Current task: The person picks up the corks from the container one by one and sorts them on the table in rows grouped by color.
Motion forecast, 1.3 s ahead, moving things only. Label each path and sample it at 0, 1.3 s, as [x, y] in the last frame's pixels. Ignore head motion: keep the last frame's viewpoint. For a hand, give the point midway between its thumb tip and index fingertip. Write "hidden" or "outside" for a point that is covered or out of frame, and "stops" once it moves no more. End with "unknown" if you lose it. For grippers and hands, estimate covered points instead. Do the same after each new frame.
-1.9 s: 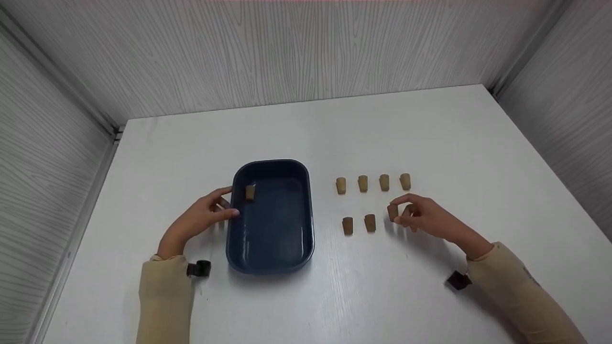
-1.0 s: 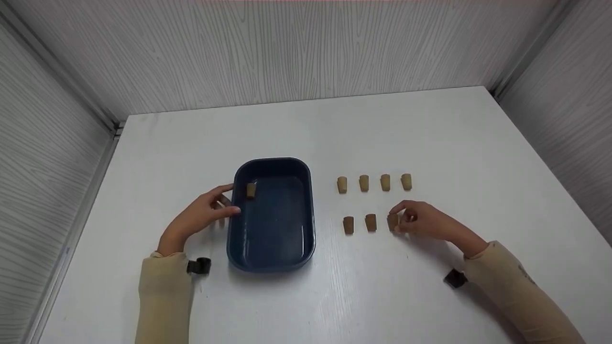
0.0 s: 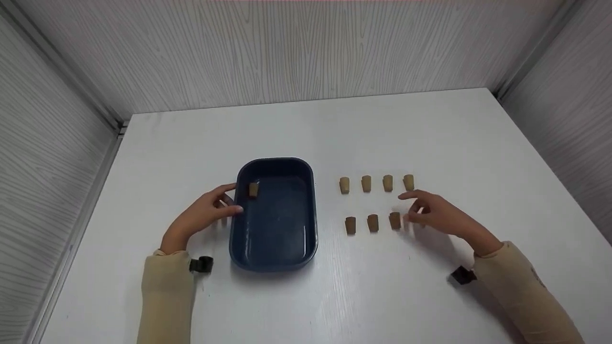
right hand: [396, 204] [315, 166]

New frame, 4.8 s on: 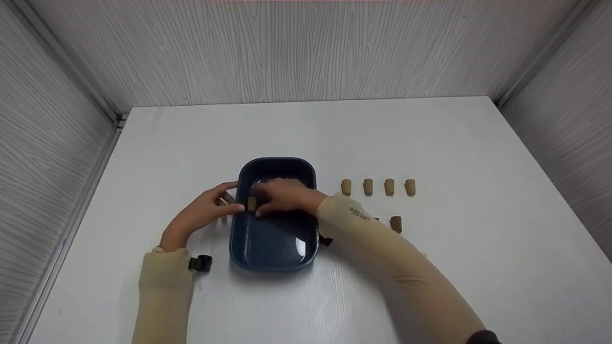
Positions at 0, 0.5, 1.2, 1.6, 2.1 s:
dark brown cork: [251, 204] [251, 203] [252, 203] [250, 198] [254, 191]
right hand: [251, 202] [252, 201] [253, 200] [250, 195] [255, 188]

